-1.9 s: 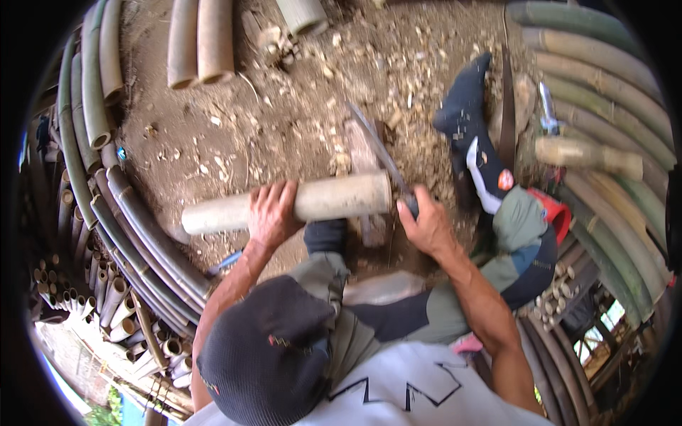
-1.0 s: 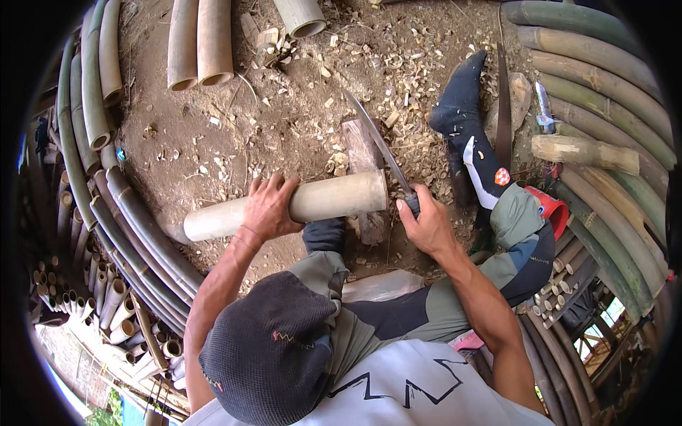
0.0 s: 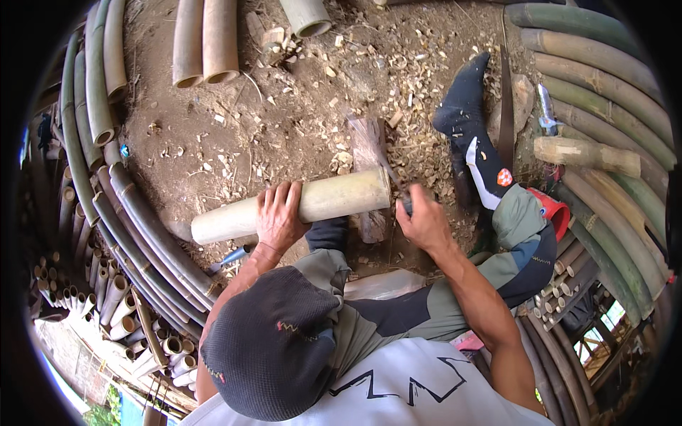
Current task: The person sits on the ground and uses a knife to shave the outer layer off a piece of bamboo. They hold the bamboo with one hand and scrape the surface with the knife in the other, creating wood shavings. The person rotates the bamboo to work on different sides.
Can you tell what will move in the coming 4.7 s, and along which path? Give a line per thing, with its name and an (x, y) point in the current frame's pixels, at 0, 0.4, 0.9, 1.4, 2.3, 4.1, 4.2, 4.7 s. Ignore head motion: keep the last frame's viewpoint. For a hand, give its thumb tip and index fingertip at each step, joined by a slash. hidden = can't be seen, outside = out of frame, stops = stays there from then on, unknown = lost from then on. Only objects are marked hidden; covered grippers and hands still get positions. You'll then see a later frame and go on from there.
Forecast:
long machete knife: (384, 165) (448, 151) (438, 166) (441, 161) (285, 140) (382, 171) (339, 139) (366, 172)
pale green bamboo tube: (292, 206) (281, 207) (266, 27) stops
tan bamboo tube: (188, 40) (188, 40) (173, 8) (182, 72) (160, 139) (251, 189) (249, 194) (255, 187)
left hand: (307, 219)/(299, 183) (269, 235)/(257, 195) (225, 35)/(192, 41) (218, 165)/(216, 156) (169, 237)/(133, 205) (281, 196)/(281, 161) (281, 204)/(280, 169) (284, 202)/(287, 166)
right hand: (400, 202)/(411, 192) (442, 210)/(446, 211) (433, 214)/(435, 214) (434, 209)/(437, 210) (317, 175)/(336, 161) (413, 199)/(426, 186) (392, 216)/(409, 198) (406, 211)/(421, 191)

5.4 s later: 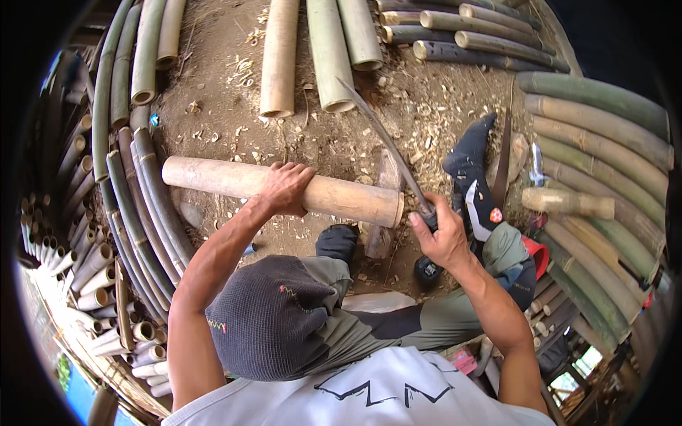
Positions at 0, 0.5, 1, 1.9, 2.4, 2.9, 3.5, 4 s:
long machete knife: (392, 152) (422, 181) (399, 190) (420, 160) (397, 189) (409, 168) (398, 189) (406, 188)
tan bamboo tube: (282, 189) (287, 200) (290, 202) (291, 205) (293, 201) stops
left hand: (300, 213)/(311, 176) (306, 225)/(321, 184) (323, 228)/(329, 191) (326, 227)/(332, 187) (326, 218)/(336, 184) (326, 217)/(336, 187) (328, 220)/(337, 185) (326, 229)/(341, 190)
right hand: (412, 218)/(423, 199) (422, 224)/(432, 215) (407, 232)/(417, 219) (410, 228)/(422, 217) (406, 228)/(415, 218) (411, 230)/(422, 218) (405, 231)/(416, 227) (413, 234)/(422, 222)

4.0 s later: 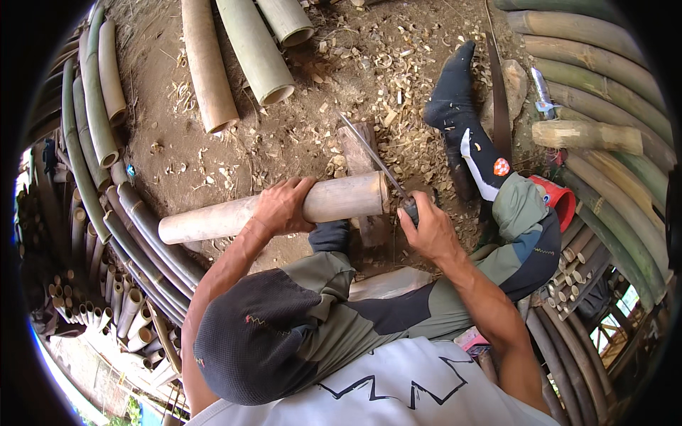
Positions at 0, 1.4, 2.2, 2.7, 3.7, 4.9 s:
long machete knife: (380, 164) (384, 172) (378, 165) (379, 126) (369, 145) (380, 167)

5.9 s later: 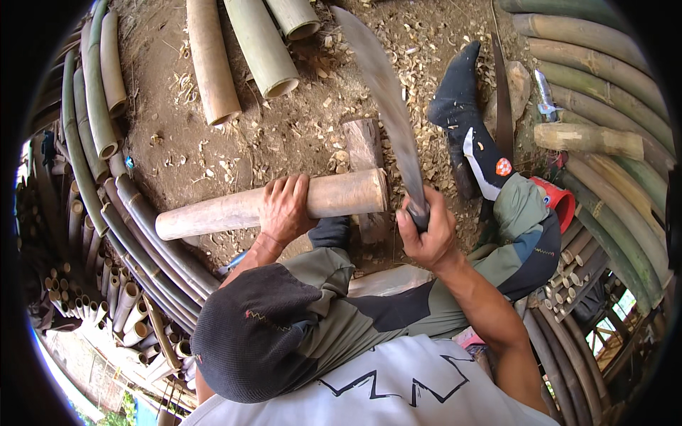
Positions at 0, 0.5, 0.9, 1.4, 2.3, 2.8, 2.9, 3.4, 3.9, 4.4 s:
long machete knife: (394, 117) (383, 167) (381, 162) (387, 168) (383, 135) (420, 126) (384, 161) (408, 132) (386, 160) (391, 161)

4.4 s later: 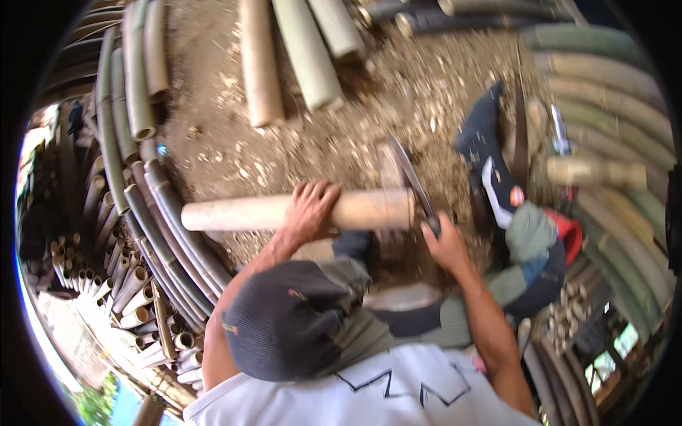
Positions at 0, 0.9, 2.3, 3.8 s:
long machete knife: (416, 185) (450, 183) (444, 178) (418, 144)
tan bamboo tube: (298, 211) (211, 64) (227, 60) (227, 60)
tan bamboo tube: (259, 60) (259, 60) (263, 175) (300, 204)
left hand: (329, 231)/(332, 188) (220, 72)/(196, 76) (282, 185)/(255, 143) (324, 231)/(326, 194)
right hand: (425, 228)/(435, 222) (442, 226)/(444, 228) (438, 224)/(448, 221) (413, 230)/(427, 211)

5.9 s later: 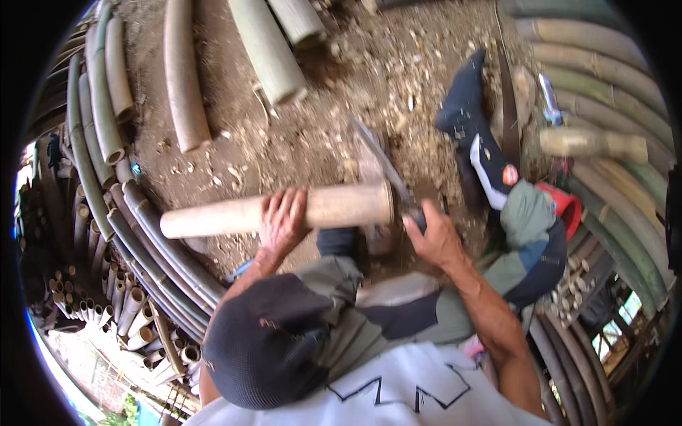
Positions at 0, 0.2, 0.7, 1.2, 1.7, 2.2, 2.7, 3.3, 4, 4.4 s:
long machete knife: (390, 173) (387, 180) (395, 133) (393, 178) (392, 176) (406, 135) (409, 179) (391, 181) (395, 142) (414, 127)
left hand: (306, 220)/(301, 190) (311, 216)/(303, 187) (317, 230)/(316, 187) (318, 229)/(317, 189) (318, 228)/(316, 188) (321, 224)/(316, 187) (320, 225)/(317, 188) (316, 235)/(312, 186) (315, 236)/(313, 199) (315, 231)/(313, 194)
right hand: (404, 213)/(415, 199) (402, 220)/(415, 207) (408, 225)/(422, 200) (407, 221)/(420, 206) (407, 217)/(419, 207) (410, 223)/(423, 203) (406, 222)/(419, 212) (409, 219)/(421, 213) (404, 224)/(419, 206) (408, 221)/(422, 200)

